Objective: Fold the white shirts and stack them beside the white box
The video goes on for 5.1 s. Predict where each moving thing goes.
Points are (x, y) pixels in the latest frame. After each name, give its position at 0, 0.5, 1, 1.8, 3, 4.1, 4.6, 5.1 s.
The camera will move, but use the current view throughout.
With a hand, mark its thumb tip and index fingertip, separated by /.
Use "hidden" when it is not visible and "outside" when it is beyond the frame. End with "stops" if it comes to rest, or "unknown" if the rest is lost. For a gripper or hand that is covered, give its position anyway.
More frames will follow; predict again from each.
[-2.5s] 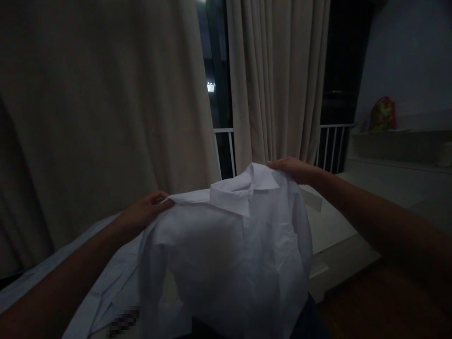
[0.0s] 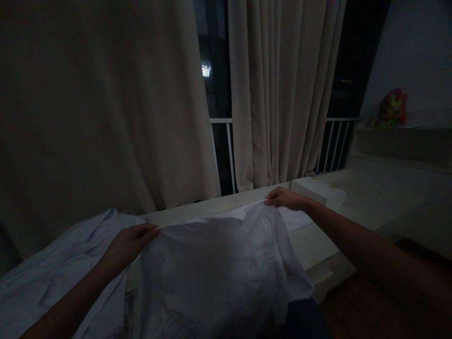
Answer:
white long-sleeved collared shirt: (218, 282) (219, 282) (220, 284) (219, 278) (227, 282) (228, 277) (226, 278) (222, 286)
left hand: (162, 230)/(161, 231) (166, 232)/(165, 237) (164, 239)/(163, 243) (178, 239)/(178, 242) (210, 236)/(209, 239) (216, 232)/(218, 233) (209, 230)/(207, 235) (198, 252)/(198, 252)
right hand: (265, 205)/(266, 207) (265, 210)/(269, 205) (265, 205)/(267, 209) (251, 220)/(249, 219) (232, 237)/(231, 230) (225, 234)/(224, 229) (227, 227)/(228, 228) (234, 238)/(233, 234)

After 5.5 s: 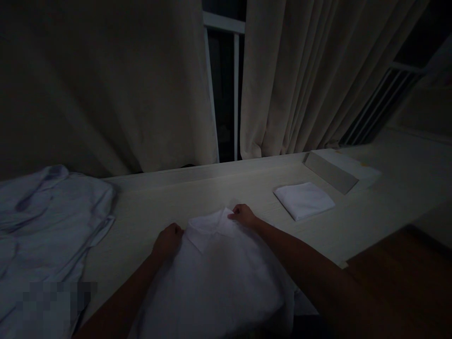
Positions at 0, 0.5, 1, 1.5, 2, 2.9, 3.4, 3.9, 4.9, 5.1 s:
white long-sleeved collared shirt: (218, 281) (229, 278) (230, 279) (227, 279) (220, 281) (217, 279) (216, 276) (218, 265) (219, 270) (219, 271)
left hand: (181, 228)/(182, 232) (225, 215)/(223, 218) (220, 217)/(220, 206) (222, 213)/(221, 213) (198, 226)/(198, 224) unknown
right hand: (229, 218)/(232, 215) (224, 225)/(226, 212) (224, 219)/(227, 218) (224, 214)/(225, 215) (231, 212)/(232, 212) (255, 217)/(256, 217) (270, 202)/(270, 202) (261, 201)/(259, 194) unknown

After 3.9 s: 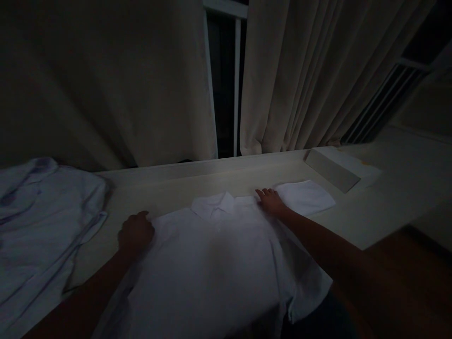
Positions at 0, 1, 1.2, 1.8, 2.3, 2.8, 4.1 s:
white long-sleeved collared shirt: (215, 264) (216, 270) (216, 271) (217, 264) (218, 264) (217, 273) (207, 275)

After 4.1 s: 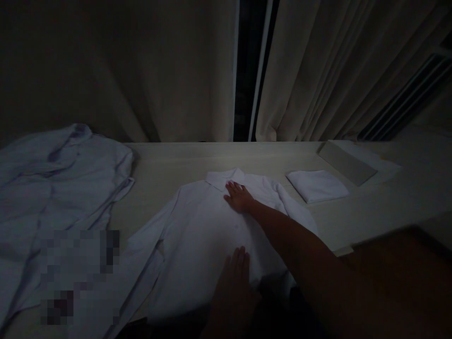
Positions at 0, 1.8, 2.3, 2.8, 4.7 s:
white long-sleeved collared shirt: (225, 237) hidden (245, 239) (247, 238) (230, 233)
right hand: (226, 197)/(227, 185) (214, 231)/(213, 216) (258, 195)/(237, 203) (268, 180)/(262, 174) (264, 200)/(265, 189)

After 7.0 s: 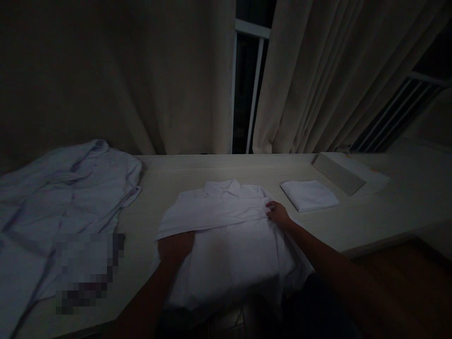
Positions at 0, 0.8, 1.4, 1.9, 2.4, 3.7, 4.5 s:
left hand: (192, 227)/(187, 216) (171, 252)/(171, 237) (172, 252)/(174, 238) (168, 257)/(175, 242) (167, 257)/(174, 242) (167, 255)/(167, 240) (169, 255)/(168, 243)
right hand: (269, 215)/(267, 207) (271, 214)/(270, 203) (255, 209)/(251, 208) (168, 199)/(180, 197) (166, 198)/(173, 198) (165, 217)/(160, 214) (159, 231)/(159, 214)

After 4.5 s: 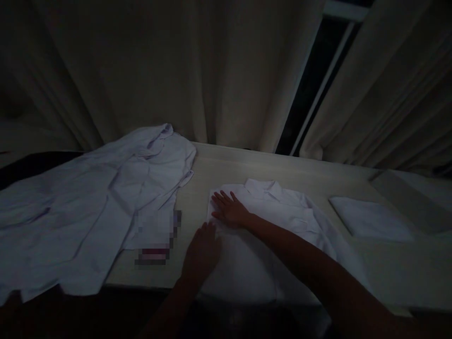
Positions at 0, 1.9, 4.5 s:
white long-sleeved collared shirt: (267, 240) (281, 235) (263, 244)
left hand: (219, 241)/(217, 229) (333, 248)/(322, 224) unknown
right hand: (213, 216)/(212, 199) (418, 224)/(414, 221) (331, 238)/(328, 230)

